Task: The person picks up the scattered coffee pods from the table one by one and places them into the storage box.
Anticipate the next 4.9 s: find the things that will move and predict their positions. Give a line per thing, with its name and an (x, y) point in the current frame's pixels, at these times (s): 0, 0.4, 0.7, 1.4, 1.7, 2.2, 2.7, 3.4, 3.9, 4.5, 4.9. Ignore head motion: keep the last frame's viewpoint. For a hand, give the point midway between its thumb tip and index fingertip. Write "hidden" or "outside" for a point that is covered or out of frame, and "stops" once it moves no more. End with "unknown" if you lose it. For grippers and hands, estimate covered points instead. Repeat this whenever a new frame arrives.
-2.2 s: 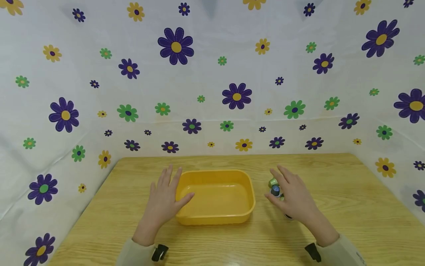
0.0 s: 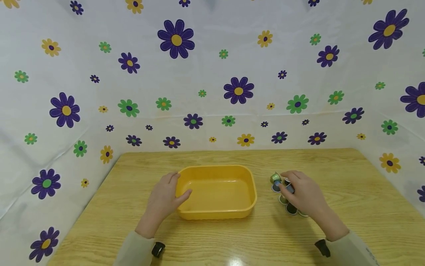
right hand: (269, 178) (276, 176) (277, 175) (283, 177) (286, 178) (290, 177) (292, 176) (291, 179) (290, 181) stops

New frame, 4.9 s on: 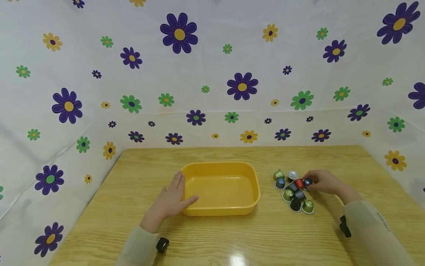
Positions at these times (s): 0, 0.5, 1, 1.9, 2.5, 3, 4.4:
blue coffee pod: (307, 183) (307, 183) (310, 181) (309, 179) (302, 179) (294, 178) (273, 184)
right hand: (292, 181) (293, 181) (296, 178) (295, 176) (288, 176) (281, 175) (261, 181)

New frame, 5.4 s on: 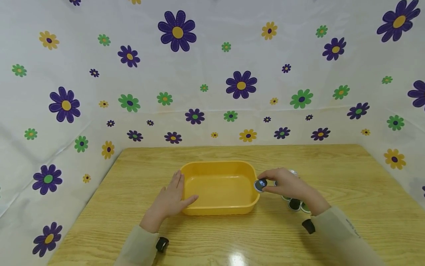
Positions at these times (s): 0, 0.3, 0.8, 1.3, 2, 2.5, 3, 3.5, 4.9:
blue coffee pod: (261, 185) (258, 186) (252, 187) (248, 187) (245, 188) (244, 190) (245, 190) (244, 191) (238, 200)
right hand: (250, 182) (247, 183) (241, 185) (238, 185) (235, 186) stops

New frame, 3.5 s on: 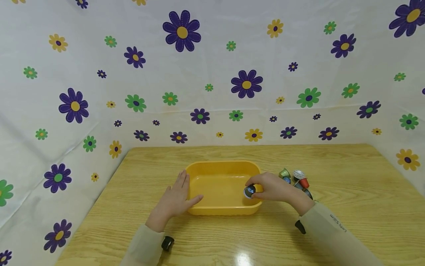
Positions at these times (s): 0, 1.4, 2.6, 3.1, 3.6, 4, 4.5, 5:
blue coffee pod: (250, 191) (243, 200) stops
right hand: (239, 189) (240, 188) (249, 181) (261, 176) (270, 176) (280, 177) (289, 178) (288, 179)

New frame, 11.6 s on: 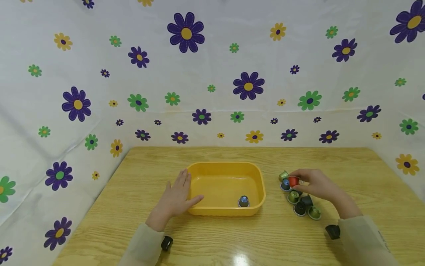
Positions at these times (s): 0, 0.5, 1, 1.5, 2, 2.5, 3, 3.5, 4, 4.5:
red coffee pod: (294, 181) (290, 181) (284, 179) (275, 177) (266, 176) (259, 176) (251, 175) stops
right hand: (279, 179) (276, 180) (270, 178) (262, 176) (254, 175) (246, 175) (240, 175) stops

